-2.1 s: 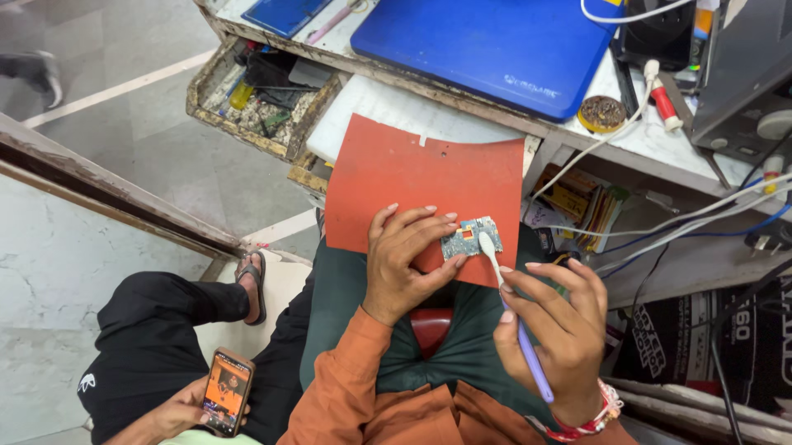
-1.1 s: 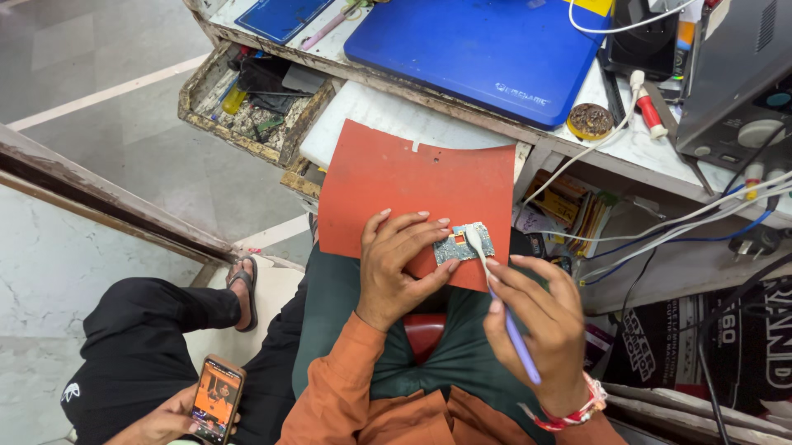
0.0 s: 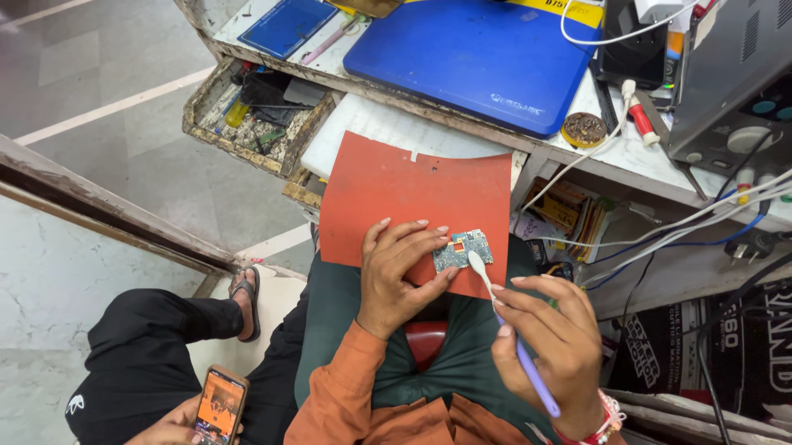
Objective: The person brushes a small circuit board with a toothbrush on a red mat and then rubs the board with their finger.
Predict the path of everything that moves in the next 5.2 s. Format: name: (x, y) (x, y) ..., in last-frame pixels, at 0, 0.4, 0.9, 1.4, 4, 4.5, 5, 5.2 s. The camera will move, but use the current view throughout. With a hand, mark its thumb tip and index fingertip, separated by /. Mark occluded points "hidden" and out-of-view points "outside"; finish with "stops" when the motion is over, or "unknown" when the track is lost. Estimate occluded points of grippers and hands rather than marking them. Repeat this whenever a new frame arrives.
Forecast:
purple and white toothbrush: (511, 334) (499, 316) (508, 322) (522, 316) (516, 311) stops
small circuit board: (462, 251) (462, 253) (484, 246) stops
left hand: (453, 272)/(445, 244) (453, 270)/(445, 243) (461, 273)/(451, 196) outside unknown
right hand: (507, 321)/(498, 300) (495, 313)/(490, 289) (506, 314)/(502, 291) (516, 312)/(513, 284) (511, 306)/(507, 284) stops

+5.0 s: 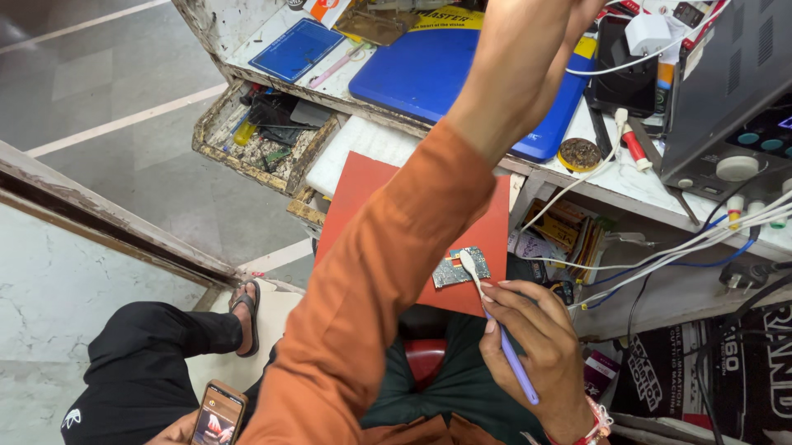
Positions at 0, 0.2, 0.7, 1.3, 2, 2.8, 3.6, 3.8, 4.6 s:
purple and white toothbrush: (497, 328) (494, 328) (495, 334) (476, 331) (491, 322) (497, 311) (494, 329) (484, 319) (483, 325)
small circuit board: (460, 267) (460, 267) (451, 267) (441, 259) (446, 258) (442, 255) (450, 251) stops
left hand: outside (531, 153)/(532, 110) (439, 289)/(424, 247) (437, 283)/(417, 256) (435, 290)/(419, 258) (429, 281)/(419, 248) (440, 275)/(424, 249) stops
right hand: (491, 322)/(486, 298) (489, 323)/(485, 300) (492, 327)/(488, 305) (473, 326)/(470, 305) (489, 316)/(484, 297) (493, 303)/(489, 286) (491, 328)/(484, 304) (482, 318)/(477, 294) (479, 328)/(475, 307)

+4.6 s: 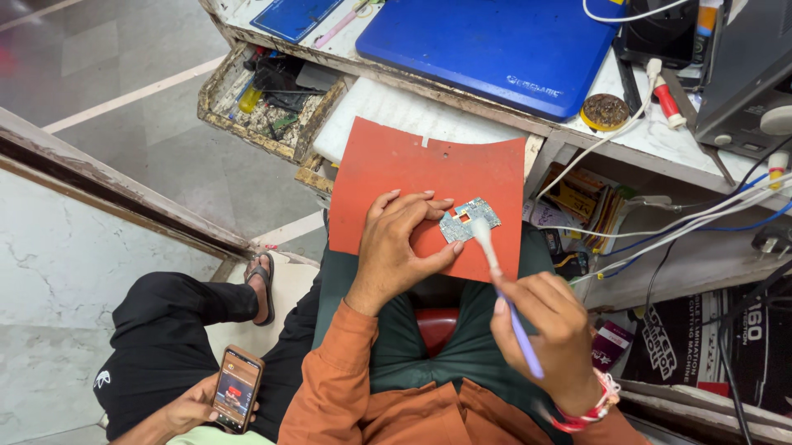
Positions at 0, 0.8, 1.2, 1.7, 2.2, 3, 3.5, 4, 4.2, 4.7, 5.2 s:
purple and white toothbrush: (506, 298) (513, 299) (505, 295) (502, 284) (500, 281) (498, 276) (502, 278) (508, 294) (510, 299) (510, 298) (500, 288)
left hand: (455, 246)/(438, 221) (455, 246)/(438, 222) (456, 247)/(439, 223) (457, 247)/(440, 224) (462, 267)/(441, 244) (479, 260)/(465, 198) stops
right hand: (502, 301)/(498, 279) (507, 296)/(498, 272) (500, 298)/(499, 268) (489, 291)/(496, 261) (477, 291)/(495, 255) (476, 284)/(492, 248) (477, 289)/(498, 248) (486, 295)/(499, 264) (489, 300)/(501, 267) (488, 296)/(500, 267) (479, 299)/(490, 258)

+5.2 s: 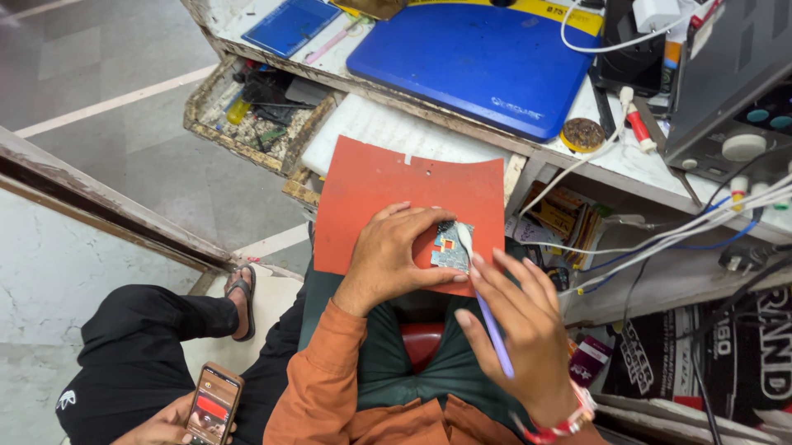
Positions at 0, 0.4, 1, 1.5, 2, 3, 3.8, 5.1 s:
purple and white toothbrush: (483, 300) (488, 306) (485, 298) (492, 314) (498, 317) (491, 308) (487, 298) (490, 295)
right hand: (462, 311)/(473, 271) (472, 307)/(478, 277) (467, 305)/(477, 272) (476, 315)/(482, 280) (481, 318)/(486, 284) (476, 311)/(482, 278) (467, 312)/(477, 275) (475, 299)/(480, 267)

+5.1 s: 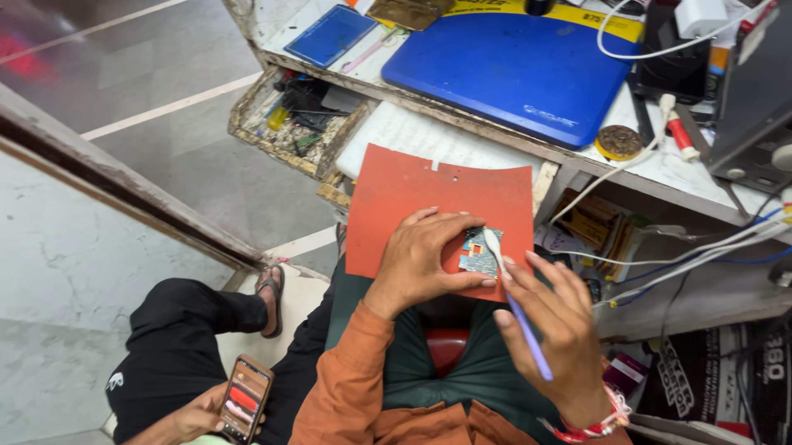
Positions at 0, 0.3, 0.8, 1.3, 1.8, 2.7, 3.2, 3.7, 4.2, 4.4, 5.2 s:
purple and white toothbrush: (515, 304) (514, 306) (517, 305) (522, 317) (527, 324) (515, 315) (516, 314) (512, 307) (514, 304) (516, 309) (509, 301)
left hand: (487, 283)/(478, 223) (487, 283)/(479, 223) (487, 285)/(476, 224) (488, 284)/(477, 223) (484, 281)/(475, 223) (483, 276)/(473, 200) (485, 275)/(475, 209) (485, 275)/(474, 210) stops
right hand: (499, 308)/(504, 276) (499, 314)/(506, 278) (504, 311)/(509, 279) (512, 313)/(511, 285) (516, 316)/(515, 291) (511, 311)/(504, 285) (514, 315)/(507, 288) (516, 310)/(506, 283) (516, 305)/(508, 279) (522, 312)/(510, 286) (504, 300)/(502, 277)

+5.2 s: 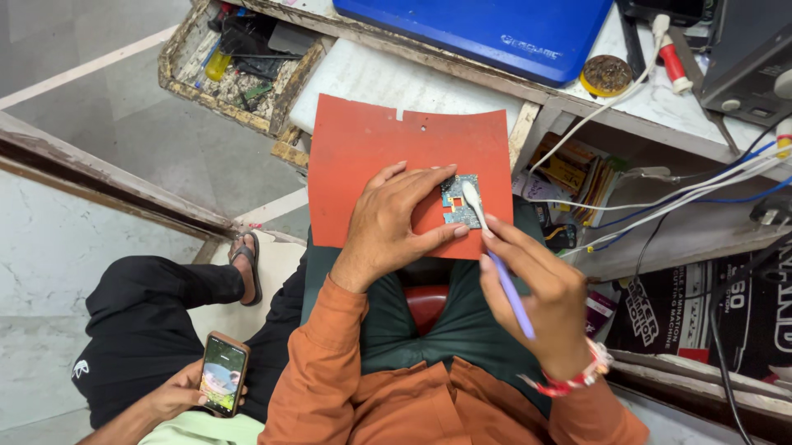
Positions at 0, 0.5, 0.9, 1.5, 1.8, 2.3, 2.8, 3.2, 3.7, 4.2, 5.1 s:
purple and white toothbrush: (496, 260) (505, 268) (510, 274) (505, 274) (497, 263) (493, 266) (492, 269) (497, 278) (493, 271) (490, 269) (501, 283)
right hand: (490, 259)/(488, 234) (494, 261)/(495, 235) (495, 259)/(498, 241) (491, 261)/(492, 244) (481, 259)/(488, 239) (476, 265)/(483, 244) (474, 266)/(481, 238) (477, 278)/(490, 251) (474, 276)/(487, 243) (471, 275)/(484, 247) (484, 270)/(490, 248)

